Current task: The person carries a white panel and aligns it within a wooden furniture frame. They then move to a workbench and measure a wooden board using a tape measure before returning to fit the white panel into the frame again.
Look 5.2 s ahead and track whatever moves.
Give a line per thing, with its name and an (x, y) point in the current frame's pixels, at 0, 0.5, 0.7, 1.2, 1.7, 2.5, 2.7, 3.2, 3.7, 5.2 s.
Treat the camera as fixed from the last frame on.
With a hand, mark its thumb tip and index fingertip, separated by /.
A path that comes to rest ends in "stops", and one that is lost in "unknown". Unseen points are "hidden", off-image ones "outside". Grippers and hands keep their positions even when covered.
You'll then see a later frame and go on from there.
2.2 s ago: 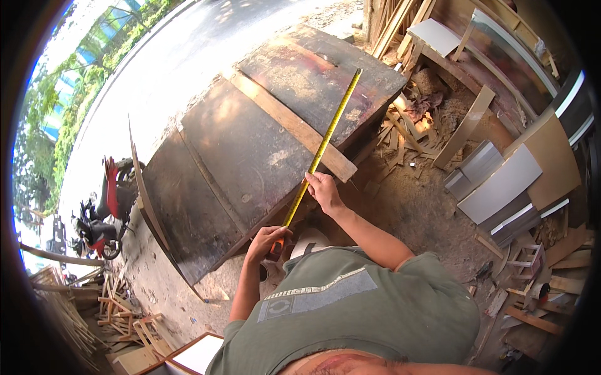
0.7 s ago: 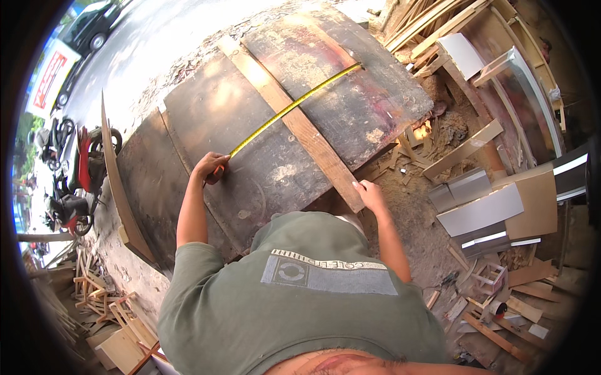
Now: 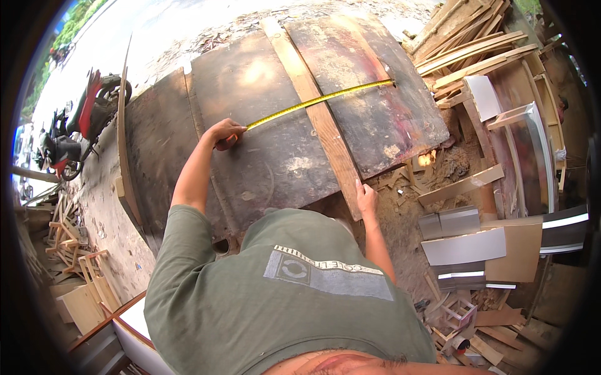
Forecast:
long wooden board: (316, 111) (298, 122) (278, 129) (269, 158) (273, 168) (273, 170) (275, 169) (274, 169) (274, 170) (270, 165)
right hand: (358, 180)/(362, 191) (337, 191)/(343, 202) (323, 196)/(331, 206) (300, 212)/(305, 216) (298, 211)/(301, 214) (297, 213)/(300, 213) stops

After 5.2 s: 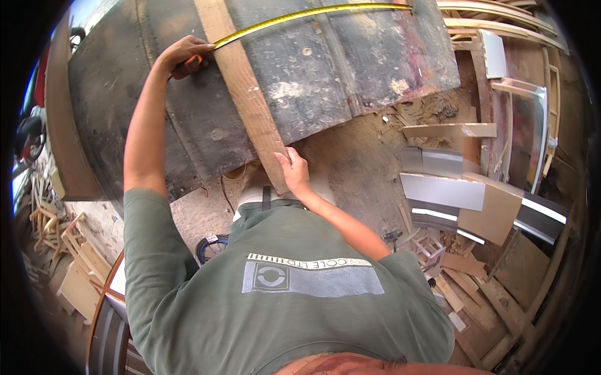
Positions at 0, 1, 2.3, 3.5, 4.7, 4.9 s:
orange tape measure with yellow blade: (189, 65) (189, 65) (189, 64) (177, 32) (156, 72) (151, 88)
long wooden board: (246, 91) (234, 63) stops
left hand: (214, 45)/(210, 55) (217, 46)/(211, 58) (217, 44)/(211, 56) (203, 15)/(198, 25) (169, 41)/(169, 49) (153, 85)/(134, 87)
right hand: (278, 154)/(282, 151) (388, 7)/(388, 11) (387, 11)/(387, 14) outside (292, 16)/(287, 12) (339, 125)/(334, 121)

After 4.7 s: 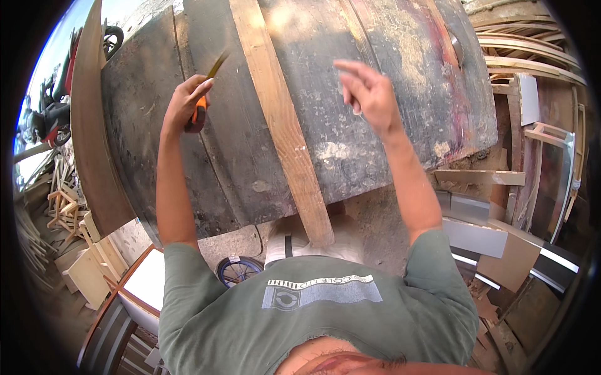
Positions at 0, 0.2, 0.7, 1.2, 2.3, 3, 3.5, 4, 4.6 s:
orange tape measure with yellow blade: (196, 114) (190, 128) (178, 155) stops
long wooden board: (279, 111) (279, 111) (291, 160) (285, 161) (294, 170) (296, 173) (290, 174) (283, 169) (278, 170)
left hand: (210, 81)/(209, 87) (192, 123)/(172, 121) (299, 117)/(277, 94) (295, 116)/(272, 93) (301, 128)/(276, 106) (302, 129)/(278, 106) (301, 128)/(275, 105) (296, 127)/(271, 104) (297, 128)/(269, 104)
right hand: (347, 76)/(340, 68) (380, 188)/(376, 182) (336, 228)/(318, 227) (332, 206)/(319, 209) (320, 214)/(315, 215) (314, 205)/(307, 201) (317, 203)/(311, 201) (327, 227)/(320, 218) (320, 217)/(318, 218)

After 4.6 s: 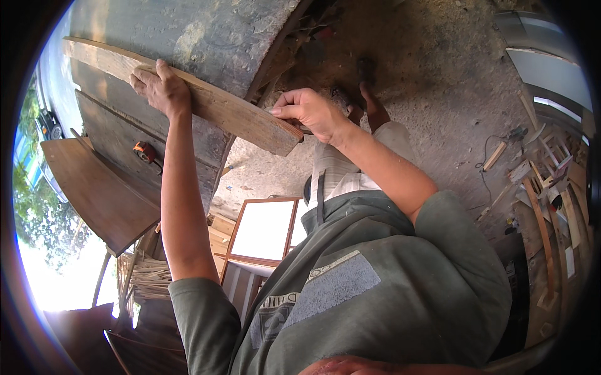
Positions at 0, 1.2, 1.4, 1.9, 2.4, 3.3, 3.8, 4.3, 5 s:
long wooden board: (199, 97) (197, 97) (199, 94) (153, 70) (169, 84) stops
round sanding disc: hidden hidden hidden hidden (315, 283) (315, 283) (315, 279) (315, 277) (310, 272)
left hand: (161, 60)/(134, 71) (162, 61)/(135, 73) (164, 57)/(136, 69) (163, 57)/(142, 71) (313, 206)/(307, 200) (298, 259)/(302, 258) (311, 269)/(319, 275) (310, 268)/(319, 273) (315, 264)/(317, 256)
right hand: (274, 112)/(273, 114) (300, 78)/(297, 99) (296, 71)/(293, 93) (278, 120)/(279, 106) (272, 93)/(274, 78) (231, 227)/(227, 221) (251, 257)/(249, 254) (266, 267)/(264, 266) (290, 275)/(292, 273)

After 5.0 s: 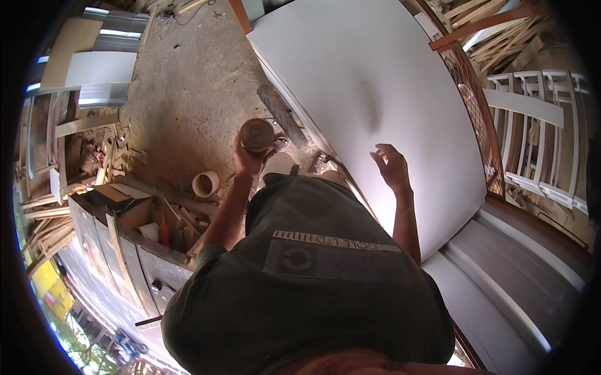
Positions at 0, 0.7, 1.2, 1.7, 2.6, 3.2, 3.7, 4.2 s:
round sanding disc: (256, 135) (193, 194) (173, 292) (178, 285) stops
large white notched panel: (385, 117) (385, 117) (385, 117) (385, 117) (384, 78) (361, 60) (359, 57) (371, 51)
left hand: (241, 132)/(260, 126) (204, 169)/(211, 160) (180, 271)/(179, 283) (171, 218)/(160, 233) (294, 70)/(274, 75) (294, 73)/(273, 77) (293, 73)/(271, 77) (295, 70)/(274, 71)
right hand: (373, 154)/(378, 147) (337, 152)/(341, 141) (303, 123)/(303, 114) (331, 138)/(338, 131) (410, 46)/(422, 47) (407, 20)/(419, 29) (409, 18)/(418, 29) (430, 2)/(440, 14)

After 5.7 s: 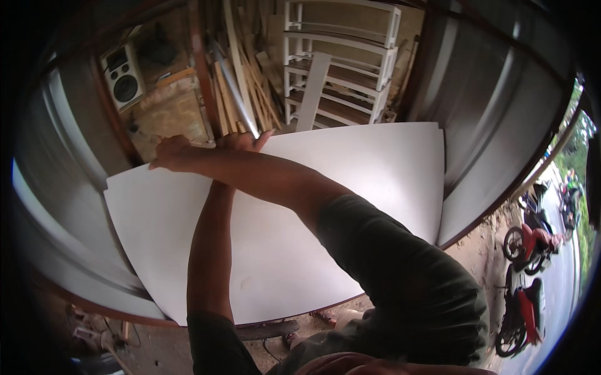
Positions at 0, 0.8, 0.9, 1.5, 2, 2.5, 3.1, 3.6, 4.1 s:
large white notched panel: (286, 225) (243, 231) (242, 230) (240, 250) (226, 228) (213, 213) (200, 222) (143, 303) hidden
left hand: (267, 142)/(247, 143) (243, 184)/(218, 175) (214, 260)/(191, 263) (221, 320)/(230, 314) (226, 296)/(247, 282) (222, 292)/(237, 279) (237, 310)/(253, 292) (230, 367)/(241, 345) outside
right hand: (147, 172)/(157, 148) (311, 121)/(325, 119) (310, 120)/(320, 116) (357, 137)/(362, 132) (367, 129)/(373, 116) (418, 97)/(418, 97) (433, 82)/(430, 75) (494, 123)/(490, 102) unknown

